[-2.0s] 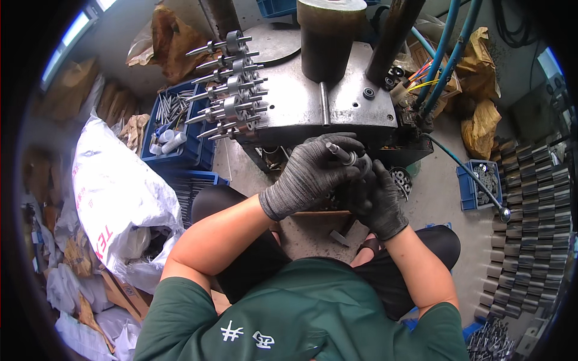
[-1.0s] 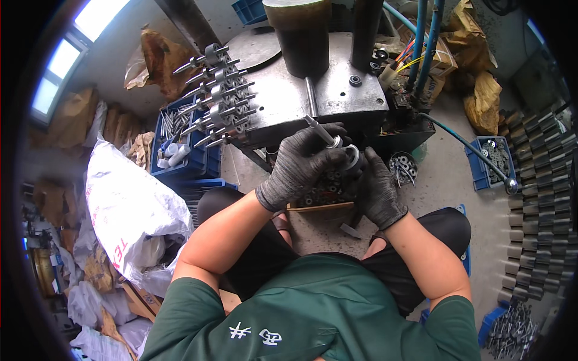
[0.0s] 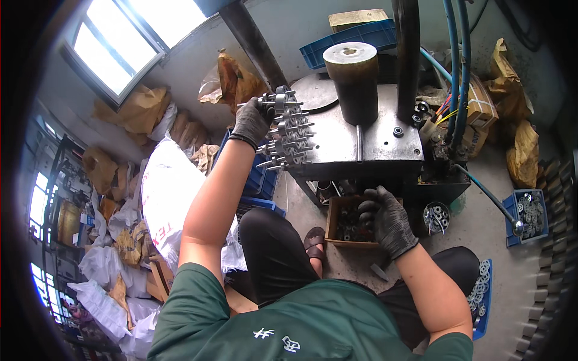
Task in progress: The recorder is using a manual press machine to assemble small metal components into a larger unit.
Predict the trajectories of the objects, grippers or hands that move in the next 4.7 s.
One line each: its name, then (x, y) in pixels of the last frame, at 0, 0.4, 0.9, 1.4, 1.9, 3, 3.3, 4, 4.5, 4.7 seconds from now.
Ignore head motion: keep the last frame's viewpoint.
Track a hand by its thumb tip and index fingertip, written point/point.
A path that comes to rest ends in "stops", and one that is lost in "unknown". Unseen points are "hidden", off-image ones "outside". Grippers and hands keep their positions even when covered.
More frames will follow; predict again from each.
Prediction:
steel shaft with bearing and rotor: (264, 103) (245, 117) (264, 109) (264, 96) (266, 100) (260, 110) stops
left hand: (260, 99)/(263, 97) (254, 115)/(256, 114) (275, 118)/(266, 108) (279, 118)/(276, 100) (279, 108)/(264, 104) (264, 237)/(263, 238) (264, 234)/(266, 233) (268, 233)/(266, 234) (255, 237)/(250, 236) (267, 237)/(264, 239)
right hand: (381, 186)/(366, 193) (383, 182)/(367, 189) (388, 186)/(371, 191) (391, 186)/(374, 192) (389, 188)/(372, 193) (432, 229)/(430, 224) (440, 222)/(439, 215) (439, 221)/(440, 215) (430, 219)/(431, 214) (434, 220)/(435, 215)

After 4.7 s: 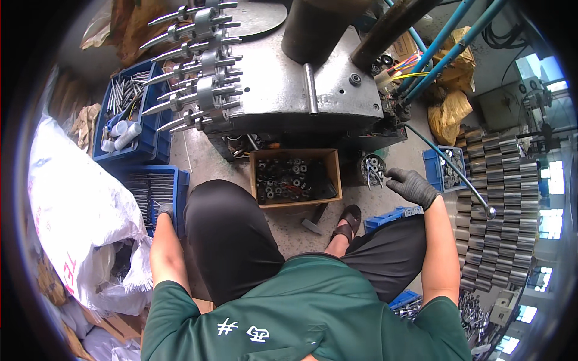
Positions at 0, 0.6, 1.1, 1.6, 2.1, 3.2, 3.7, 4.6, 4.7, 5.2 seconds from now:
steel shaft: hidden (149, 171) (320, 59) (344, 62) (341, 51) (379, 146) (377, 152) (438, 214) (436, 237) (413, 260)
small ball bearing: hidden hidden hidden hidden hidden hidden (392, 138) (415, 229) (415, 234) (418, 252)
left hand: (175, 201)/(172, 204) (153, 181)/(152, 169) (339, 93)/(340, 71) (337, 103)/(338, 89) (341, 93)/(343, 77) (362, 170)/(364, 159) (368, 171)/(369, 160) (337, 179)/(343, 168) (327, 187)/(334, 175) (297, 188)/(301, 177)
right hand: (389, 182)/(386, 175) (378, 190)/(376, 183) (295, 191)/(291, 186) (178, 199)/(169, 191) (181, 181)/(171, 171) (405, 131)/(387, 116) (404, 139)/(389, 123) (432, 214)/(431, 212) (435, 230)/(430, 232) (420, 249)/(416, 247)

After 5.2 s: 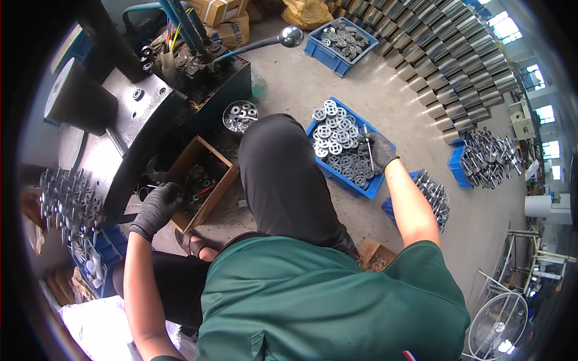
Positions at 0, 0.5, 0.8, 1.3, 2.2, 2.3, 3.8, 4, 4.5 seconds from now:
steel shaft: (369, 150) (359, 134) (362, 135) (367, 135) hidden hidden (168, 158) (169, 164) (150, 162)
small ball bearing: (367, 139) hidden hidden hidden hidden hidden (166, 150) (168, 160) (144, 157)
round perforated metal rotor: hidden hidden hidden hidden (354, 165) (354, 164) (141, 116) (176, 63) (131, 115)
left hand: (179, 201)/(178, 190) (175, 205)/(172, 198) (176, 204)/(172, 198) (176, 205)/(173, 197) (181, 206)/(178, 197) (181, 206)/(178, 197) (179, 175)/(185, 169) (181, 179)/(187, 175) (159, 161)/(160, 161)
right hand: (365, 134)/(361, 136) (342, 134)/(343, 134) (331, 139)/(331, 136) (334, 137)/(347, 132) (346, 169)/(349, 168) (347, 167)/(350, 167) (146, 125)/(148, 98) (183, 65)/(189, 48) (141, 100)/(144, 98)

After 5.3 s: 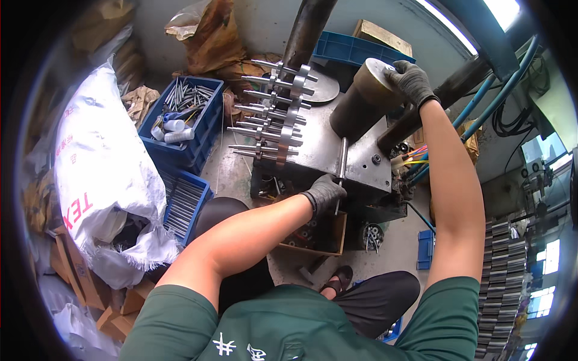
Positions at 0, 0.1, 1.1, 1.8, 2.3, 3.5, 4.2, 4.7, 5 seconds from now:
steel shaft: (339, 192) (338, 192) (376, 118) (382, 49) (389, 50) (394, 51) (393, 55) stops
small ball bearing: (340, 180) (340, 179) (378, 111) (388, 33) (398, 36) (399, 41) (399, 45) (397, 48) (398, 50)
round perforated metal rotor: (390, 72) (390, 71) (403, 81) stops
steel sleeve tube: (343, 156) (343, 156) (373, 58) outside (401, 9) (406, 19) (401, 28) stops
blue press lever with ball knob: (424, 219) (424, 219) hidden (441, 200) (445, 215) (419, 240) (419, 241) (445, 224) (446, 212)
left hand: (346, 195)/(340, 185) (344, 196)/(339, 186) (377, 122)/(387, 97) (391, 42)/(389, 31) (398, 48)/(396, 35) (398, 56)/(391, 55) (400, 57)/(392, 54) (402, 61)/(394, 51) (407, 60)/(398, 55)
right hand: (385, 71)/(393, 66) (385, 72)/(394, 67) (476, 205)/(485, 201) (478, 174)/(476, 172) (475, 199)/(479, 188) (422, 274)/(426, 278) (423, 274)/(427, 278) (480, 219)/(482, 212) (487, 195)/(489, 188)

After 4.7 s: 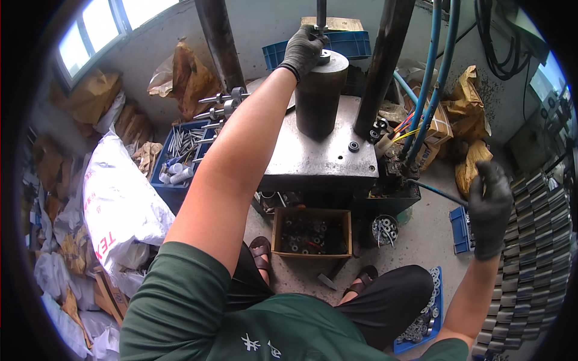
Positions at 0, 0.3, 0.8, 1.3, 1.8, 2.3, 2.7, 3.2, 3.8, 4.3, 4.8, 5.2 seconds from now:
steel shaft: (321, 38) (320, 38) (317, 43) (317, 43) (316, 44) (317, 45) (318, 44) (317, 45) (316, 49) (312, 191) (318, 198) (340, 206)
small ball bearing: (321, 29) (320, 30) hidden hidden hidden hidden hidden hidden hidden (312, 182) (319, 191) (340, 209)
round perforated metal rotor: (323, 57) (323, 57) (323, 57) (323, 57) (323, 57) (323, 57) (323, 57) (323, 57) (322, 59) (313, 200) (315, 206) (342, 224)
steel sleeve tube: (322, 11) (321, 11) (318, 14) (317, 16) (315, 15) (317, 17) (318, 19) (318, 20) (318, 13) (306, 141) (312, 154) (312, 154)
blue press lever with ball knob: (447, 195) (448, 180) (427, 226) (427, 224) (430, 220) (431, 216) (431, 217) (444, 187) (443, 159) (448, 168) (443, 212) (443, 212)
left hand: (329, 38)/(321, 33) (331, 34)/(325, 35) (316, 27)/(318, 33) (317, 31)/(318, 36) (317, 33)/(318, 38) (317, 34)/(319, 38) (319, 35)/(319, 39) (320, 33)/(321, 36) (324, 41)/(323, 39) (310, 153)/(317, 167) (319, 179)/(320, 183) (346, 221)/(351, 203)
right hand: (481, 175)/(480, 164) (482, 140)/(483, 130) (424, 272)/(429, 273) (424, 267)/(432, 272) (434, 265)/(433, 258) (438, 259)/(437, 251) (441, 257)/(439, 248) (479, 153)/(480, 142) (458, 93)/(469, 97) (464, 117)/(472, 118) (408, 235)/(415, 220) (360, 218)/(344, 207)

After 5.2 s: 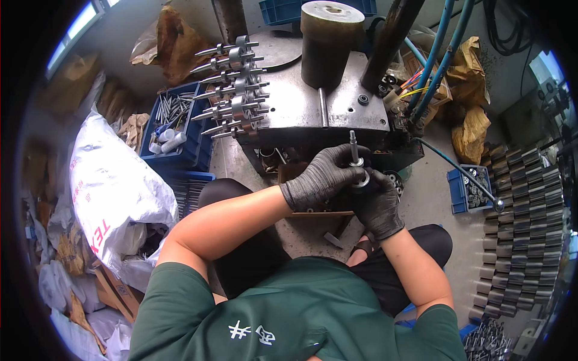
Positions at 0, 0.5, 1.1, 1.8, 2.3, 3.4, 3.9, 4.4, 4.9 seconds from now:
steel shaft: (356, 159) (339, 151) (350, 151) (352, 143) (352, 147) (220, 80) stops
small ball bearing: (357, 162) (339, 155) (348, 153) (353, 147) (353, 150) (215, 81) (209, 81) hidden hidden
round perforated metal rotor: (359, 178) (349, 168) (357, 167) (361, 163) (356, 166) (231, 76) stops
left hand: (366, 174)/(369, 156) (350, 166)/(351, 147) (349, 162)/(355, 141) (362, 156)/(356, 121) (357, 161)/(353, 133) (201, 74)/(207, 72) (173, 117)/(175, 114) (205, 214)/(205, 214) (209, 222)/(213, 217)
right hand: (377, 171)/(359, 160) (369, 163)/(342, 165) (375, 180)/(357, 165) (376, 168)/(367, 152) (372, 164)/(353, 167) (365, 166)/(347, 171) (410, 172)/(384, 166) (408, 200)/(405, 197) (413, 199)/(411, 196)

